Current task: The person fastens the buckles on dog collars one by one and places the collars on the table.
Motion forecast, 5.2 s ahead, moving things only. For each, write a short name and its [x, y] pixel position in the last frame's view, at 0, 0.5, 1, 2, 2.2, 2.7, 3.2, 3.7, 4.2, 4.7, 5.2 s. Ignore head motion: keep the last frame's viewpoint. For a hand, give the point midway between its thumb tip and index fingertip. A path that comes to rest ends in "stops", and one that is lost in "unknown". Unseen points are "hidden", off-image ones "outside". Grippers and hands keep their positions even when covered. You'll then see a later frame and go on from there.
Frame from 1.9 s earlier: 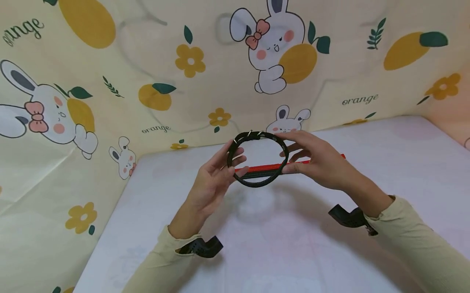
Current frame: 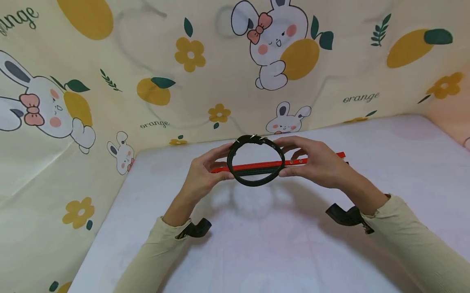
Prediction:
black dog collar: [256, 161] [246, 175] [240, 188] [242, 197] stops
left hand: [238, 160] [231, 172] [228, 187] [229, 196] [230, 194] [228, 193] [213, 174] [203, 174] [206, 181] stops
right hand: [279, 160] [267, 173] [260, 185] [261, 195] [259, 191] [263, 188] [289, 170] [330, 156] [343, 168] [345, 174] [341, 172]

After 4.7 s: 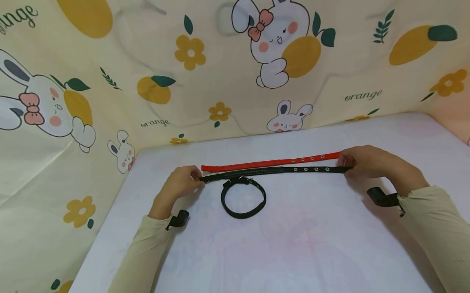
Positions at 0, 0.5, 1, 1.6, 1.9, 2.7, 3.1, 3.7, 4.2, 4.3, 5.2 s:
black dog collar with eyelets: [275, 170] [275, 171] [277, 170] [276, 171] [277, 171] [276, 172] [276, 166] [276, 181] [276, 175] [276, 175] [277, 181]
left hand: [206, 182] [206, 182] [207, 182] [209, 182] [207, 183] [209, 170] [209, 151] [213, 145] [218, 143] [220, 142] [231, 145]
right hand: [347, 173] [343, 171] [338, 160] [335, 154] [335, 153] [336, 149] [337, 131] [329, 129] [325, 124] [324, 125] [301, 134]

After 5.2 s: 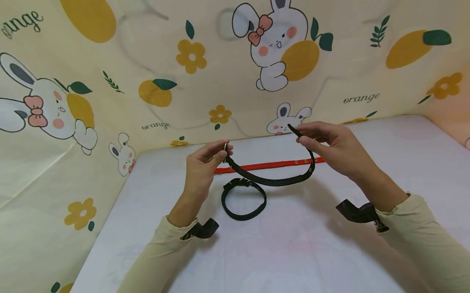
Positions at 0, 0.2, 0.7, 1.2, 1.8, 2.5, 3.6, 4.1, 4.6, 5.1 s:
black dog collar with eyelets: [277, 182] [276, 182] [278, 185] [280, 187] [280, 189] [280, 195] [277, 196] [273, 188] [274, 191] [274, 197]
left hand: [231, 146] [234, 146] [240, 150] [246, 154] [251, 159] [256, 163] [258, 166] [249, 159] [255, 164] [259, 166]
right hand: [300, 136] [295, 136] [288, 146] [280, 155] [276, 161] [273, 166] [268, 171] [277, 164] [275, 168] [272, 171]

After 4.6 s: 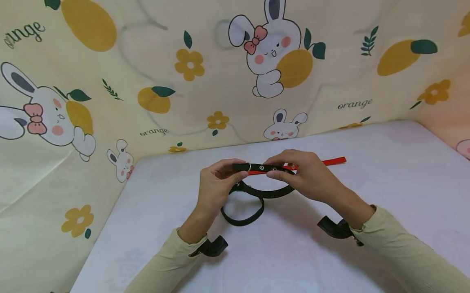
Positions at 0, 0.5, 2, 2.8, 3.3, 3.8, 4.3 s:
black dog collar with eyelets: [270, 195] [270, 201] [267, 201] stops

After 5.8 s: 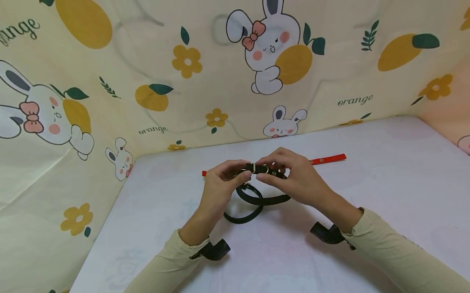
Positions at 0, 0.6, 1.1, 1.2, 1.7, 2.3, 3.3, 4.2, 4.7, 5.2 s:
left hand: [255, 169] [250, 166] [247, 163] [249, 164] [253, 168] [243, 160] [252, 168] [242, 161] [249, 166] [248, 165]

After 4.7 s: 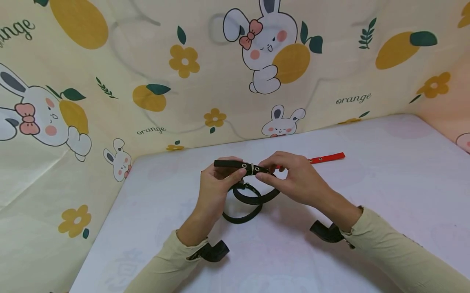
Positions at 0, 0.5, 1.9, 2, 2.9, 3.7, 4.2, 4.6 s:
left hand: [248, 166] [247, 165] [252, 166] [251, 165] [249, 164] [238, 155] [237, 159] [238, 160]
right hand: [261, 175] [261, 175] [265, 165] stops

